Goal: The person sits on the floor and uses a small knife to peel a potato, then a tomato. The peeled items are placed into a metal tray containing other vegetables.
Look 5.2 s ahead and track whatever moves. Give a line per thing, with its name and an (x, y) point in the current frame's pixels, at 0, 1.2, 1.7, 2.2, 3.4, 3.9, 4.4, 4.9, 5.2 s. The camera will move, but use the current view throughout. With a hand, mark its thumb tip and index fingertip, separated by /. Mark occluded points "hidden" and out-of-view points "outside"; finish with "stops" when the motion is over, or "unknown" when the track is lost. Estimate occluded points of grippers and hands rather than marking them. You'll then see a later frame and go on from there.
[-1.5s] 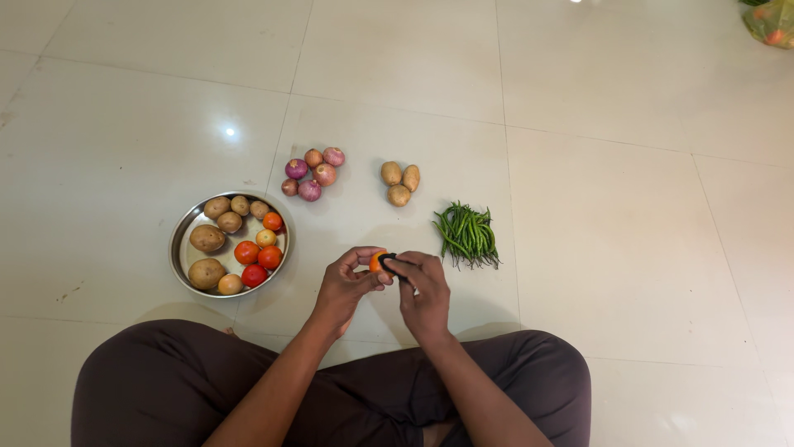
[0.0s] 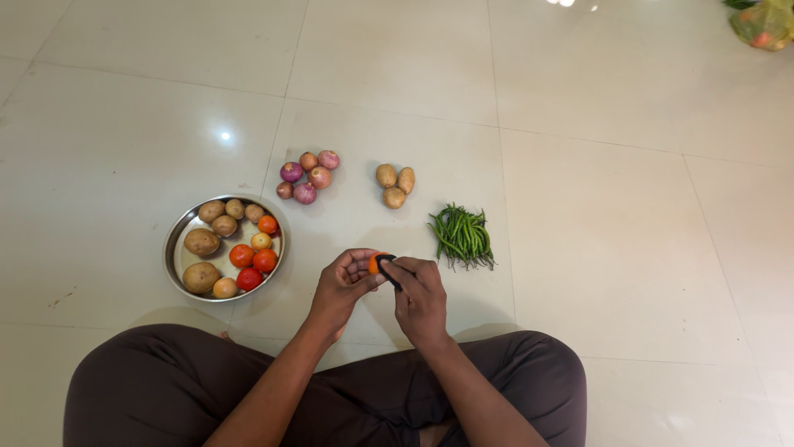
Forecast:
left hand: (381, 277)/(380, 256) (383, 278)/(382, 255) (384, 279)/(386, 256) (380, 274)/(384, 260) (376, 266)/(383, 256) (366, 259)/(372, 258) (364, 257)/(371, 254) (369, 261)/(376, 251) (375, 266)/(380, 256)
right hand: (398, 278)/(387, 262) (407, 276)/(393, 254) (408, 271)/(396, 251) (405, 271)/(392, 253) (403, 271)/(389, 252) (394, 277)/(382, 260) (401, 279)/(385, 262) (409, 269)/(398, 250) (401, 273)/(387, 254)

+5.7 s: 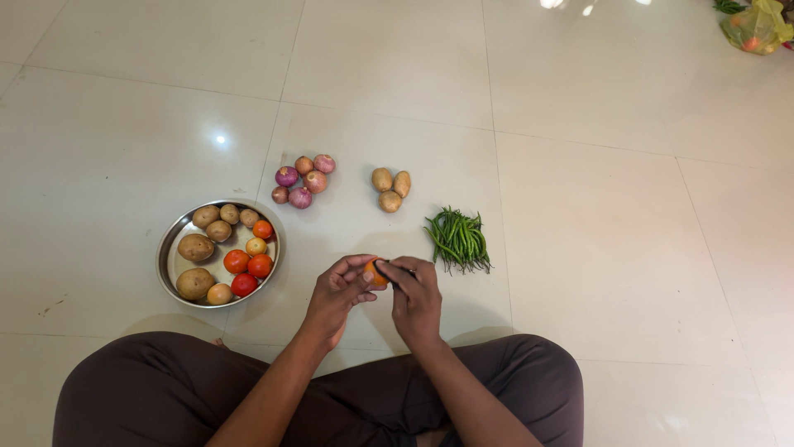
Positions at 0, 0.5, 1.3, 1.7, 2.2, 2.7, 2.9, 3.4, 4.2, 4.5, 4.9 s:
small black cloth: (383, 269) (385, 270) (391, 275) (397, 281) (386, 270) (387, 276) (388, 273) (392, 277) (379, 276) (393, 280) (383, 274)
left hand: (370, 272)/(375, 259) (376, 276)/(378, 255) (377, 282)/(378, 269) (380, 287)/(378, 262) (375, 277)/(378, 261) (382, 292)/(381, 252) (383, 293)/(382, 252) (380, 284)/(377, 253) (380, 290)/(375, 260) (381, 291)/(378, 258) (377, 282)/(373, 253)
right hand: (399, 279)/(384, 262) (401, 278)/(386, 264) (395, 283)/(378, 270) (402, 275)/(388, 258) (401, 281)/(384, 264) (390, 289)/(373, 275) (393, 279)/(377, 266) (398, 275)/(388, 255) (387, 288)/(370, 274) (397, 275)/(385, 256) (395, 286)/(381, 267)

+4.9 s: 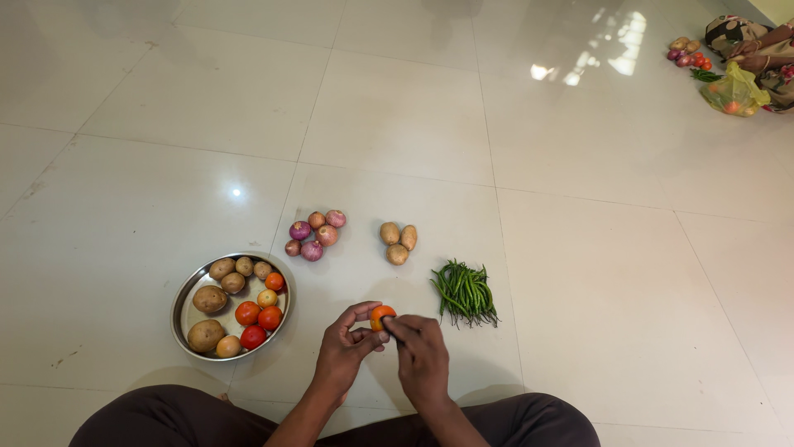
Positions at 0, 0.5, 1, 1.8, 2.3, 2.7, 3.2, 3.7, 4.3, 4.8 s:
small black cloth: (391, 325) (403, 326) (407, 325) (407, 326) (408, 328) (395, 322) (409, 330) (400, 321) stops
right hand: (403, 338)/(389, 319) (408, 328)/(398, 307) (410, 324)/(398, 304) (411, 327)/(399, 305) (410, 323)/(397, 307) (401, 339)/(384, 325) (411, 324)/(397, 308) (410, 326)/(393, 312) (407, 329)/(391, 318) (405, 335)/(390, 323)

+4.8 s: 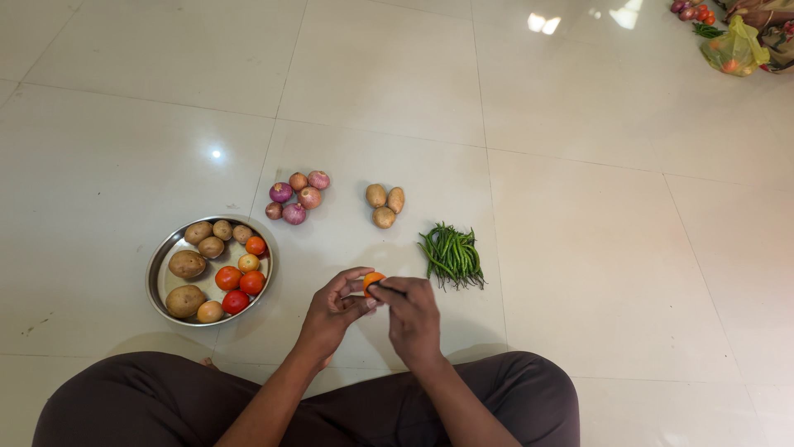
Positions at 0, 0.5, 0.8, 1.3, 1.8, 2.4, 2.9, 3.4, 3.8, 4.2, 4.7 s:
small orange-red tomato: (375, 286) (376, 290) (377, 291) (375, 287) (370, 283) (372, 286) (367, 283) (355, 292) (348, 302) stops
small black cloth: (381, 286) (389, 285) (387, 286) (395, 285) (402, 283) (382, 280) (401, 286) (402, 284) (386, 291) (380, 300) (381, 298)
left hand: (374, 303)/(373, 272) (370, 298)/(370, 271) (374, 303)/(373, 277) (374, 307)/(374, 278) (368, 295)/(367, 272) (371, 298)/(371, 275) (366, 290)/(364, 274) (360, 297)/(361, 274) (377, 302)/(371, 301) (370, 303)/(372, 293) (372, 301)/(374, 282)
right hand: (392, 298)/(375, 287) (396, 290)/(385, 272) (400, 291)/(380, 275) (385, 304)/(369, 289) (406, 284)/(398, 266) (396, 290)/(383, 275) (405, 287)/(395, 267) (406, 278)/(405, 261) (390, 283)/(389, 280) (370, 303)/(367, 273) (383, 288)/(391, 299)

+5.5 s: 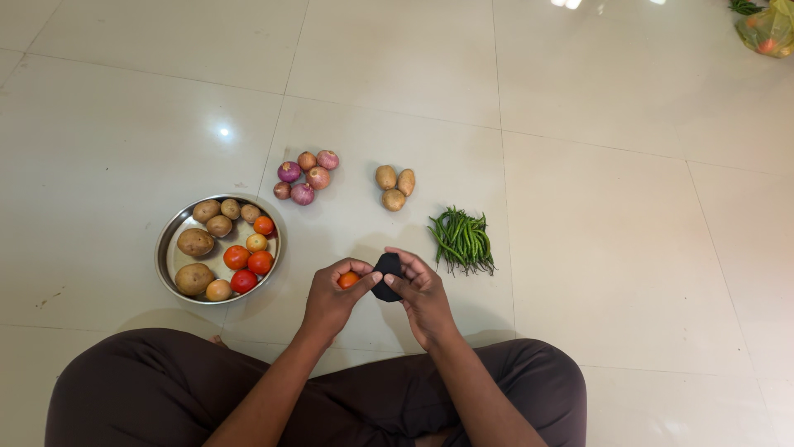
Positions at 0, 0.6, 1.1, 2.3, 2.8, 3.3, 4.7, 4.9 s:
small orange-red tomato: (349, 281) (376, 272) (379, 266) (379, 273) (381, 268) (387, 276) (380, 276) (380, 273)
small black cloth: (388, 277) (396, 272) (400, 269) (396, 280) (402, 277) stops
left hand: (377, 277)/(375, 277) (377, 281)/(373, 254) (379, 283)/(377, 253) (377, 278)/(380, 256) (379, 285)/(379, 253) (385, 287)/(386, 262) (385, 294)/(380, 263) (378, 278)/(378, 261)
right hand: (388, 279)/(388, 254) (397, 274)/(392, 260) (409, 278)/(398, 254) (408, 284)/(392, 263) (411, 284)/(395, 261) (407, 274)/(394, 255) (408, 284)/(393, 260) (410, 283)/(399, 260)

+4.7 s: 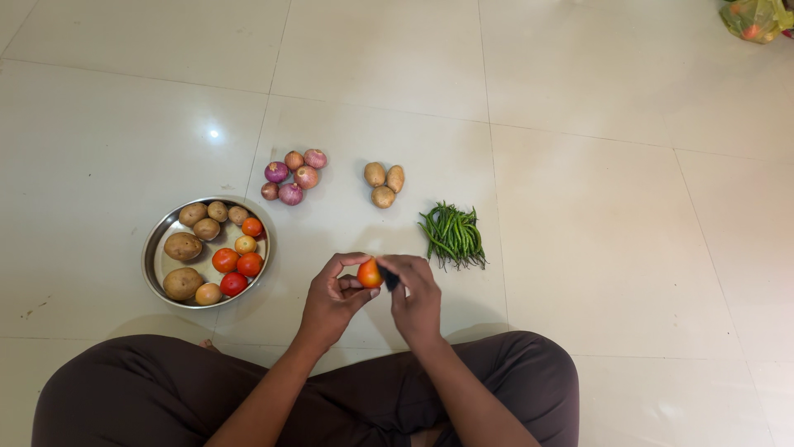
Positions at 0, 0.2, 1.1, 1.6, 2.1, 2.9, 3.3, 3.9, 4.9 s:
small black cloth: (391, 277) (395, 273) (396, 273) (383, 286) (389, 286) (395, 270) (396, 271) (378, 288) (395, 277)
left hand: (375, 292)/(369, 260) (367, 276)/(367, 259) (373, 294)/(372, 261) (372, 291)/(370, 259) (373, 288)/(371, 255) (375, 289)/(371, 263) (374, 287)/(364, 260) (373, 286)/(368, 260) (379, 295)/(371, 259)
right hand: (398, 280)/(382, 257) (400, 280)/(387, 257) (397, 273)/(383, 255) (385, 283)/(371, 272) (398, 281)/(380, 268) (396, 270)/(384, 255) (396, 274)/(388, 254) (389, 289)/(371, 275) (400, 281)/(382, 262)

